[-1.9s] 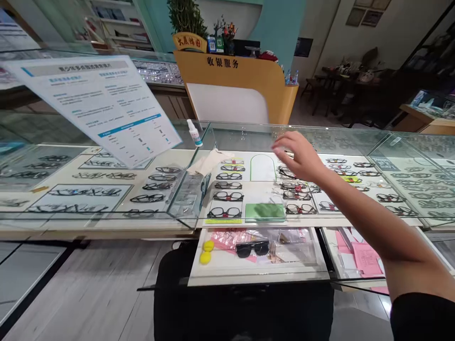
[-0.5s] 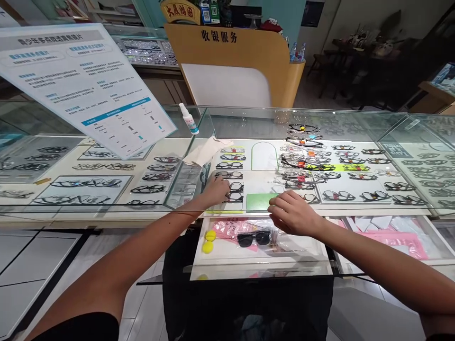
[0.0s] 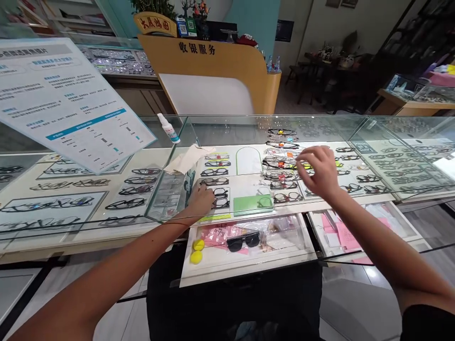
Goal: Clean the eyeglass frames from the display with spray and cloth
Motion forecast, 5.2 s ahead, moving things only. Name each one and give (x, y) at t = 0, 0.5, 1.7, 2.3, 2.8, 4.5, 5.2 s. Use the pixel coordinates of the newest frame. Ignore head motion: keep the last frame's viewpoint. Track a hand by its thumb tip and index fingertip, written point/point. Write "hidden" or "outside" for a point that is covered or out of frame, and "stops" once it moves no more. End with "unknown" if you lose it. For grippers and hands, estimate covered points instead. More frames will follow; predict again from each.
black glasses with red tag: (218, 203) (227, 228) (243, 175) (235, 177) stops
black glasses with orange tag: (217, 193) (227, 212) (241, 160) (237, 164) (237, 162) stops
left hand: (213, 204)/(211, 206) (218, 229)/(218, 228) (241, 180)/(233, 177) (257, 159)/(240, 159) (257, 160)/(240, 158) unknown
right hand: (297, 166)/(295, 166) (323, 158)/(320, 161) (322, 160)/(319, 163) stops

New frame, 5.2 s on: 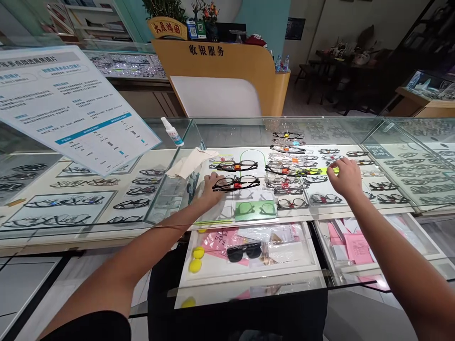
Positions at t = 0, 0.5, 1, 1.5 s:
dark thin-rimmed glasses: hidden (247, 249) (258, 258) (239, 153)
black thin-rimmed glasses: hidden (248, 237) (262, 230) (242, 139)

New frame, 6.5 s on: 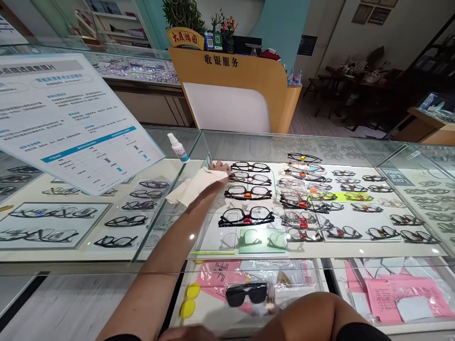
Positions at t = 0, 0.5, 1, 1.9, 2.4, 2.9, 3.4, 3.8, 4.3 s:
clear glasses with red tag: hidden hidden (233, 245) (260, 147) (256, 149) (254, 149) (256, 149) (258, 141) (258, 150)

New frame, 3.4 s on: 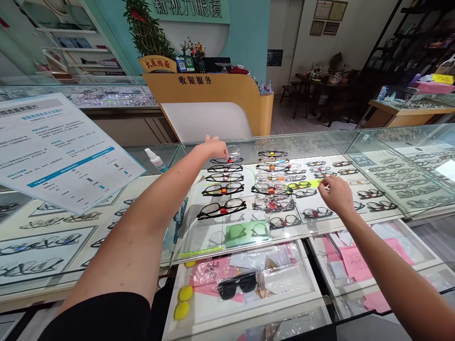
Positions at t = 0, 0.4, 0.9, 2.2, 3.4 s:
black glasses with red tag: (222, 209) (222, 209) (222, 209) (227, 199) (221, 199)
left hand: (227, 161)/(226, 161) (230, 156)/(227, 150) (236, 154)/(231, 154) (228, 200)/(222, 197) (161, 215)/(162, 204)
right hand: (321, 183)/(321, 188) (321, 183)/(321, 188) (321, 183)/(321, 188) (322, 183)/(321, 187) (273, 193)/(273, 193)

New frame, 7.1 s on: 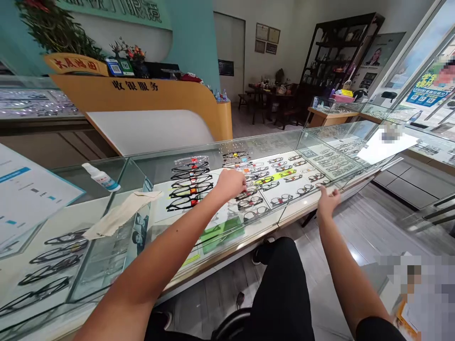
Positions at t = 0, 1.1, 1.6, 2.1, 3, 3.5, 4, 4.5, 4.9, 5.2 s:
translucent gray glasses with red accents: hidden (185, 161) (186, 158) (193, 161) (190, 159) (198, 151) (201, 147) (195, 152) (182, 159) (178, 162)
small white spray bottle: (102, 177) (102, 177) (102, 177) (102, 177) (102, 177) (102, 177) (108, 169) (136, 167) (158, 167) (162, 168)
left hand: (244, 188)/(243, 190) (182, 161)/(184, 167) (182, 162)/(183, 168) (192, 166)/(191, 172) (188, 166)/(188, 169) (113, 173)/(65, 167) (126, 168)/(118, 168) (115, 143)/(148, 177) (163, 155)/(175, 175) (170, 160)/(178, 176)
right hand: (322, 184)/(333, 186) (184, 171)/(191, 176) (214, 147)/(214, 145) (195, 165)/(203, 151) (182, 181)/(183, 172) (193, 168)/(191, 160) (196, 164)/(192, 156) (192, 166)/(187, 160) (184, 174)/(176, 174) (182, 175)/(175, 177)

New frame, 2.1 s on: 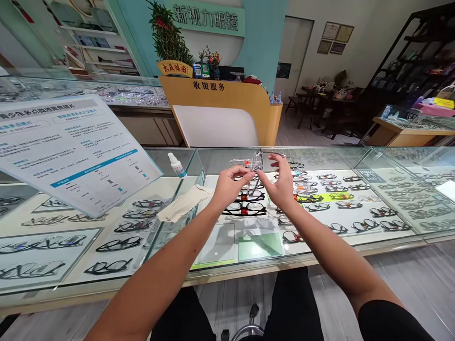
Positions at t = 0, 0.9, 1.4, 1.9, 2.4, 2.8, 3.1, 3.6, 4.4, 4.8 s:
translucent gray glasses with red accents: (257, 166) (256, 164) (265, 156) (268, 153) (262, 157) (251, 164) (247, 167) (259, 159) stops
small white spray bottle: (177, 166) (177, 166) (177, 166) (186, 158) (216, 169) (231, 171) (234, 172) (240, 172) (168, 165) (167, 164)
left hand: (258, 173)/(252, 176) (256, 173)/(252, 174) (187, 161)/(159, 150) (196, 158)/(191, 157) (201, 139)/(218, 175) (234, 156)/(236, 176) (238, 162)/(239, 177) (241, 163)/(238, 178) (180, 175)/(167, 163) (183, 167)/(160, 160)
right hand: (259, 171)/(268, 157) (244, 185)/(245, 175) (257, 174)/(254, 164) (260, 171)/(256, 160) (258, 173)/(251, 164) (252, 181)/(240, 177) (250, 183)/(239, 179) (260, 169)/(248, 167) (261, 168)/(251, 164) (262, 167)/(251, 164)

